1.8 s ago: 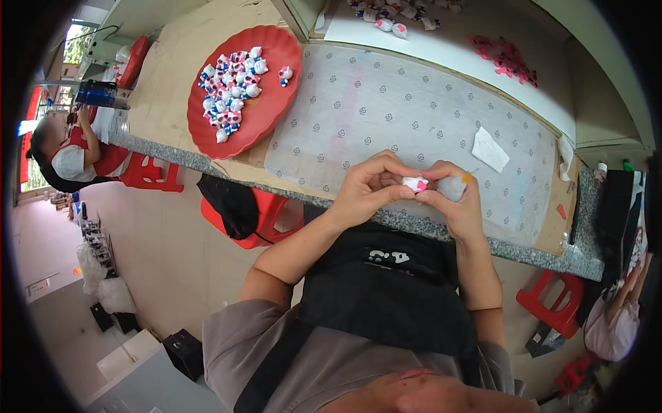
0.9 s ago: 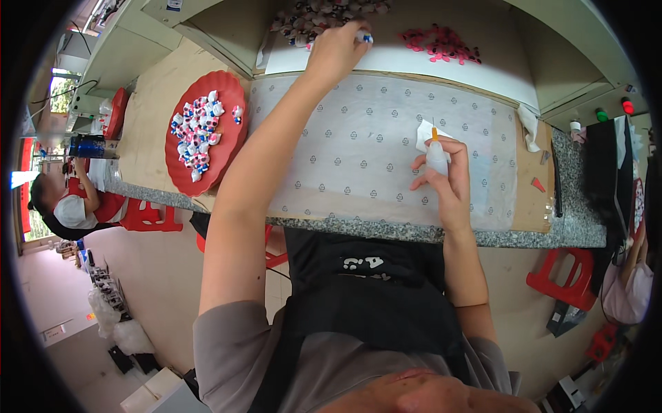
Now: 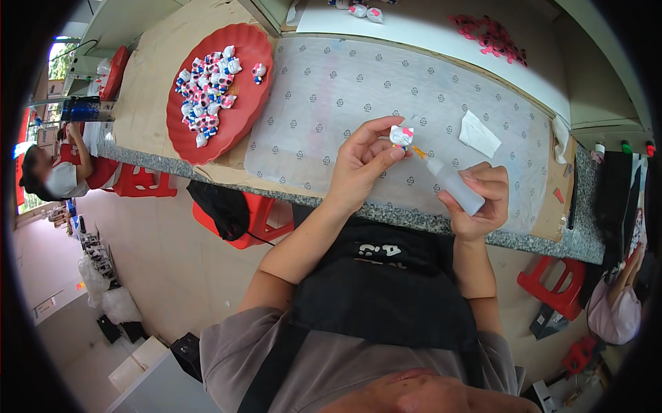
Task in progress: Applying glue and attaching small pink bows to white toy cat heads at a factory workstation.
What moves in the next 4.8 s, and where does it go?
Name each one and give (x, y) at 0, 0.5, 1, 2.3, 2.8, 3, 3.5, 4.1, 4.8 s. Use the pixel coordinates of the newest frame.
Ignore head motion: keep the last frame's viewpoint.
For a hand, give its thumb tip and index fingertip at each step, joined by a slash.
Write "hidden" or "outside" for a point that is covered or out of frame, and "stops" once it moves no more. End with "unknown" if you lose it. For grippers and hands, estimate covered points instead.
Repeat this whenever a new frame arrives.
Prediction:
translucent glue bottle with orange nozzle: (455, 186) (456, 189) (457, 187) (462, 187) (497, 25) (492, 20) (477, 32) (514, 78) (466, 167)
white toy cat figure: (401, 135) (403, 137) hidden (409, 140) (402, 137) (404, 140) (406, 141) (405, 136) (419, 155)
small pink bow: hidden hidden hidden hidden hidden hidden hidden (480, 71) (427, 155)
right hand: (432, 193)/(468, 181) (433, 196)/(465, 184) (431, 192)/(466, 183) (441, 192)/(476, 181) (498, 36)/(502, 21) (491, 28)/(491, 14) (477, 42)/(476, 26) (486, 79)/(487, 73) (429, 164)/(436, 159)

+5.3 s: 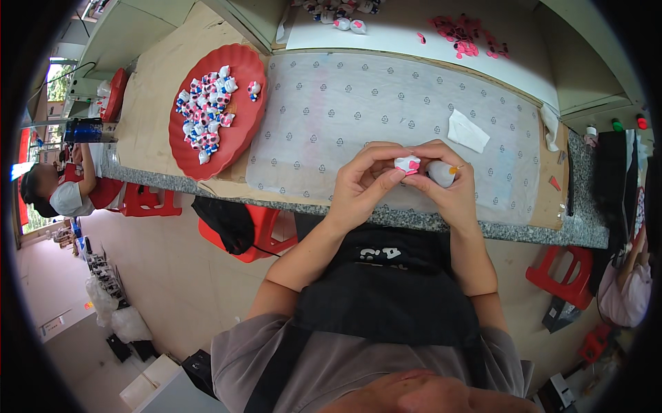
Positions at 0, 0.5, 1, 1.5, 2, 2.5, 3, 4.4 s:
translucent glue bottle with orange nozzle: (443, 172) (441, 182) (438, 186) stops
white toy cat figure: (408, 164) (407, 172) (403, 172) (407, 178) (406, 174) (406, 178) (408, 185) (403, 189)
small pink bow: (413, 167) (413, 174) (409, 173) (413, 179) (412, 175) (412, 178) (414, 186) (409, 189)
left hand: (401, 176)/(407, 151) (396, 181)/(407, 159) (394, 182)/(400, 156) (399, 189)/(404, 163) (399, 185)/(404, 160) (398, 187)/(403, 164) (398, 194)/(406, 174) (395, 200)/(400, 180)
right hand: (405, 179)/(411, 154) (404, 183)/(413, 162) (403, 185)/(406, 161) (408, 190)/(410, 168) (409, 188)/(410, 165) (409, 187)/(410, 167) (410, 194)/(411, 172) (401, 200)/(404, 177)

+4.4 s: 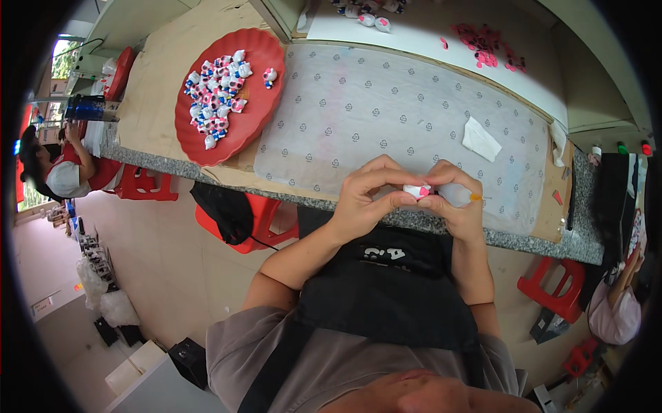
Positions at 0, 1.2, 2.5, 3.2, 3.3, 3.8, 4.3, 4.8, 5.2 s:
translucent glue bottle with orange nozzle: (456, 194) (496, 158) (465, 191) (465, 192) (465, 192) (466, 191) (467, 194) (468, 191) (521, 147)
white toy cat figure: (383, 24) (396, 82) (416, 147) (418, 148) (418, 148) (420, 151) (420, 152) (420, 149) (413, 142)
left hand: (410, 201)/(416, 182) (401, 91)/(403, 67) (418, 166)/(417, 131) (419, 166)/(420, 131) (418, 166)/(419, 131) (420, 170)/(424, 135) (419, 170)/(423, 135) (418, 166)/(421, 131) (412, 158)/(409, 123)
right hand: (415, 202)/(420, 179) (490, 166)/(500, 138) (439, 198)/(476, 183) (438, 196)/(477, 184) (440, 199)/(476, 186) (439, 196)/(475, 183) (439, 198)/(474, 185) (445, 198)/(479, 183) (499, 147)/(519, 129)

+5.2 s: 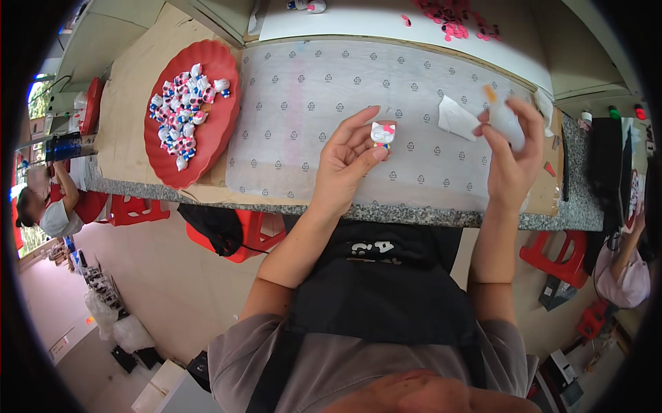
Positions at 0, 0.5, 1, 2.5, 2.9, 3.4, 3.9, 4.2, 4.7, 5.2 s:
translucent glue bottle with orange nozzle: (505, 124) (413, 9) (464, 157) (434, 158) (441, 165) (413, 166) (470, 138) (482, 134) (474, 154) (452, 173)
white toy cat figure: (383, 133) (388, 133) (394, 141) (394, 151) (402, 158) (322, 150) hidden hidden hidden hidden
white toy cat figure: (316, 6) (316, 6) (316, 6) (316, 6) (316, 6) (316, 6) (336, 34) (350, 57) (382, 128) (389, 130)
small pink bow: hidden (404, 18) (415, 154) (400, 152) (408, 159) (334, 147) hidden hidden hidden hidden
left hand: (384, 150)/(378, 112) (390, 153)/(384, 114) (395, 158)/(393, 123) (386, 158)/(392, 139) (395, 168)/(400, 149) (314, 151)/(310, 138) (327, 12)/(302, 4) (351, 66)/(352, 49) (386, 141)/(384, 110) (390, 145)/(388, 115)
right hand: (480, 126)/(500, 103) (408, 21)/(417, 12) (424, 158)/(430, 150) (397, 164)/(401, 145) (406, 168)/(407, 150) (385, 175)/(385, 140) (458, 148)/(469, 123) (473, 140)/(477, 109) (462, 162)/(488, 142) (423, 179)/(459, 160)

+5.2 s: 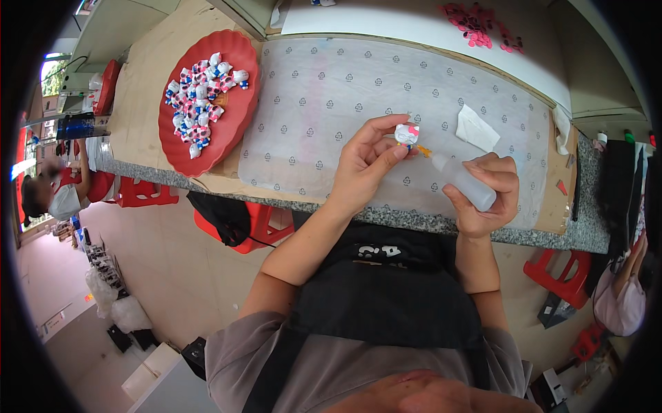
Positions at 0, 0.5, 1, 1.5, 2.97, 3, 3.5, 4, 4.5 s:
translucent glue bottle with orange nozzle: (465, 183) (463, 179) (468, 179) (468, 173) (460, 181) (460, 181) (458, 186) (502, 163) (458, 9)
white toy cat figure: (407, 134) (403, 129) (409, 138) (402, 129) (408, 135) (408, 135) (410, 139) (393, 129) (403, 127)
right hand: (436, 186)/(474, 171) (433, 181)/(471, 166) (450, 183)/(478, 172) (444, 174)/(478, 163) (433, 184)/(469, 172) (432, 184)/(468, 172) (430, 188)/(464, 175) (480, 165)/(510, 149) (454, 13)/(458, 3)

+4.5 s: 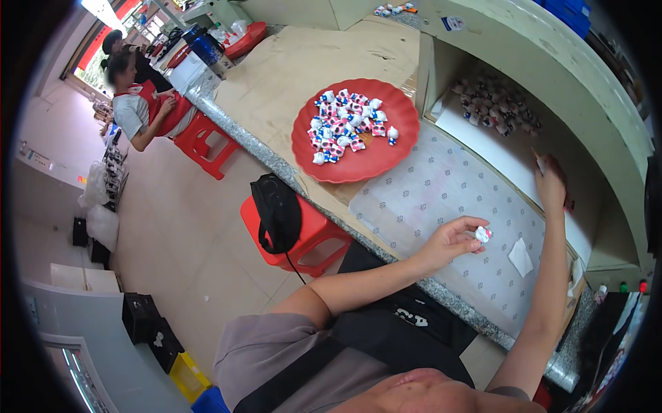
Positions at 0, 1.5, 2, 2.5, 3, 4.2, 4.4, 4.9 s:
translucent glue bottle with orange nozzle: (541, 164) (512, 277) (505, 272) (500, 271) (499, 275) (498, 276) (501, 278) (493, 280)
white toy cat figure: (483, 234) (469, 244) (470, 251) (471, 257) (470, 263) (469, 264) (472, 267) (416, 225)
left hand: (477, 244)/(485, 223) (472, 254)/(482, 233) (472, 258)/(482, 243) (472, 261)/(482, 248) (473, 261)/(480, 254) (472, 267)/(479, 256) (475, 269)/(483, 258) (420, 233)/(427, 221)
right hand: (537, 167)/(543, 160) (491, 267)/(495, 264) (484, 260)/(488, 258) (476, 265)/(487, 249) (477, 267)/(485, 258) (476, 272)/(482, 262) (478, 273)/(485, 263) (473, 276)/(485, 252)

